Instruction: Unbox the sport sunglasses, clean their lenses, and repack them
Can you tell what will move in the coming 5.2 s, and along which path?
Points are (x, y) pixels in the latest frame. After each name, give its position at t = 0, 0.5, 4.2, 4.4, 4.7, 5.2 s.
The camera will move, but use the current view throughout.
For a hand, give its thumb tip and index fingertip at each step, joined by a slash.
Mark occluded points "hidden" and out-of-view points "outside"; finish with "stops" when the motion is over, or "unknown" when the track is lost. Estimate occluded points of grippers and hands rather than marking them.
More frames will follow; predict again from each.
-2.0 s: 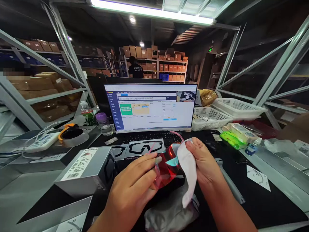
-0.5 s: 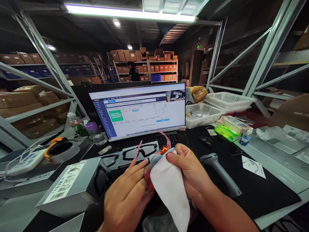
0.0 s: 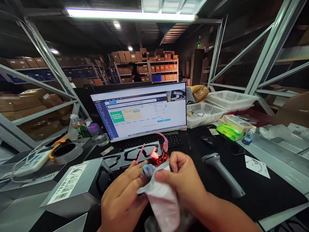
pink sport sunglasses with red mirrored lens: (155, 162) (158, 171) (145, 163) (143, 164) (145, 165) (144, 162)
white cleaning cloth: (162, 197) (202, 152) (191, 152) stops
white tissue: hidden hidden (221, 106) (217, 106) (221, 145) (219, 135)
left hand: (147, 182)/(149, 180) (139, 178)/(143, 183) (139, 173)/(137, 175) (138, 173)/(137, 176) (139, 176)/(138, 178) (139, 175)/(136, 179)
right hand: (153, 178)/(177, 174) (203, 128)/(210, 118) (229, 92)/(233, 91) (221, 101)/(222, 101) (206, 128)/(208, 125) (214, 118)/(217, 116)

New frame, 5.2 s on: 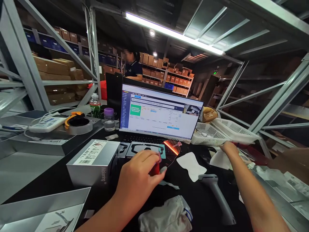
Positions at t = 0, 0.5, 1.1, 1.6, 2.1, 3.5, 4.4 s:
pink sport sunglasses with red mirrored lens: (166, 157) (167, 157) (173, 153) (178, 156) (171, 159) (173, 169) (180, 189)
white tissue: (221, 159) (197, 144) (171, 166) (176, 160) (175, 161) (181, 194) (197, 198)
left hand: (158, 167)/(158, 168) (161, 165)/(159, 165) (167, 176)/(165, 170) (171, 174)/(171, 172) (168, 169)/(167, 168) (175, 186)/(172, 189) (173, 190)/(175, 191)
right hand: (220, 142)/(223, 141) (203, 144)/(198, 143) (174, 174)/(169, 173) (183, 159)/(190, 173) (178, 157)/(185, 167) (175, 181)/(191, 183) (199, 191)/(213, 184)

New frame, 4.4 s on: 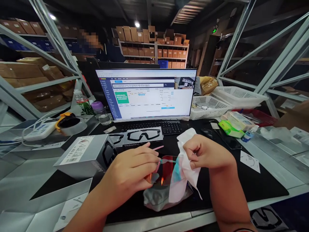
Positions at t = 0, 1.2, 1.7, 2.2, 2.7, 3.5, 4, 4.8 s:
pink sport sunglasses with red mirrored lens: (165, 169) (167, 167) (160, 150) (133, 145) (144, 137) (160, 137) (157, 148) (160, 165)
white tissue: (184, 174) (195, 144) (179, 149) (150, 153) (175, 139) (161, 152) (167, 167) (186, 144)
left hand: (157, 172)/(159, 173) (152, 170)/(154, 171) (157, 165)/(151, 135) (139, 149)/(135, 133) (138, 151)/(134, 129) (154, 155)/(154, 132) (150, 158)/(159, 134) (146, 167)/(166, 150)
right hand: (187, 167)/(202, 159) (194, 145)/(210, 140) (183, 151)/(192, 153) (156, 161)/(155, 177) (169, 134)/(180, 139) (160, 144)/(177, 156) (165, 143)/(183, 143) (192, 139)/(200, 150)

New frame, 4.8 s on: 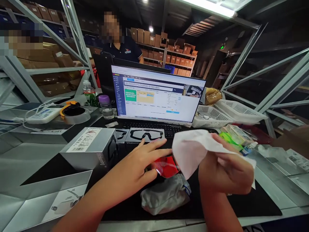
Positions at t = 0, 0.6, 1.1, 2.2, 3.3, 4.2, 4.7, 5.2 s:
pink sport sunglasses with red mirrored lens: (167, 166) (166, 166) (164, 161) (167, 154) (174, 154) (175, 154) (174, 153) (173, 153)
white tissue: (196, 149) (184, 150) (179, 162) (198, 170) (172, 171) (184, 165) (184, 163) (179, 164)
left hand: (152, 166)/(173, 152) (150, 164)/(168, 149) (151, 156)/(162, 144) (151, 150)/(158, 141) (160, 157)/(168, 146) stops
right hand: (201, 144)/(209, 157) (193, 155)/(184, 135) (185, 170)/(178, 173) (213, 168)/(214, 168) (168, 167)/(178, 172) (188, 156)/(192, 160) (189, 153)/(192, 159) (184, 154)/(188, 161)

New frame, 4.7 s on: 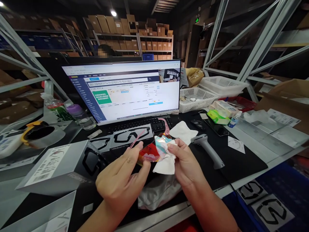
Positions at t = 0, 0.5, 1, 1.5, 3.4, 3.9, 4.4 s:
pink sport sunglasses with red mirrored lens: (153, 151) (152, 151) (153, 150) (147, 147) (153, 151) (156, 151) (158, 151)
white tissue: (165, 157) (161, 161) (158, 167) (170, 159) (243, 132) (176, 161) (159, 161)
left hand: (141, 157)/(142, 148) (140, 157)/(143, 147) (141, 156)/(144, 146) (134, 150)/(137, 142) (139, 152)/(144, 142) (142, 154)/(145, 145) (148, 158)/(149, 148)
right hand: (166, 147)/(175, 150) (162, 149)/(171, 153) (160, 153)/(170, 157) (172, 154)/(181, 155) (245, 131)/(250, 127) (185, 153)/(187, 155) (158, 161)/(170, 165)

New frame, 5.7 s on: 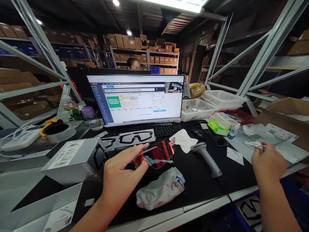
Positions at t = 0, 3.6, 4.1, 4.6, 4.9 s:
pink sport sunglasses with red mirrored lens: (157, 155) (189, 163) (188, 172) (188, 166) (181, 151)
white tissue: (255, 144) (246, 145) stops
small clear spray bottle: (233, 132) (244, 170) (205, 176) (217, 178) (259, 153)
left hand: (142, 156)/(147, 146) (191, 162)/(197, 169) (192, 171)/(197, 184) (190, 166)/(196, 175) (185, 149)/(186, 151)
right hand: (252, 148)/(254, 145) (231, 181)/(231, 162) (203, 184)/(195, 160) (213, 186)/(212, 161) (254, 148)/(273, 141)

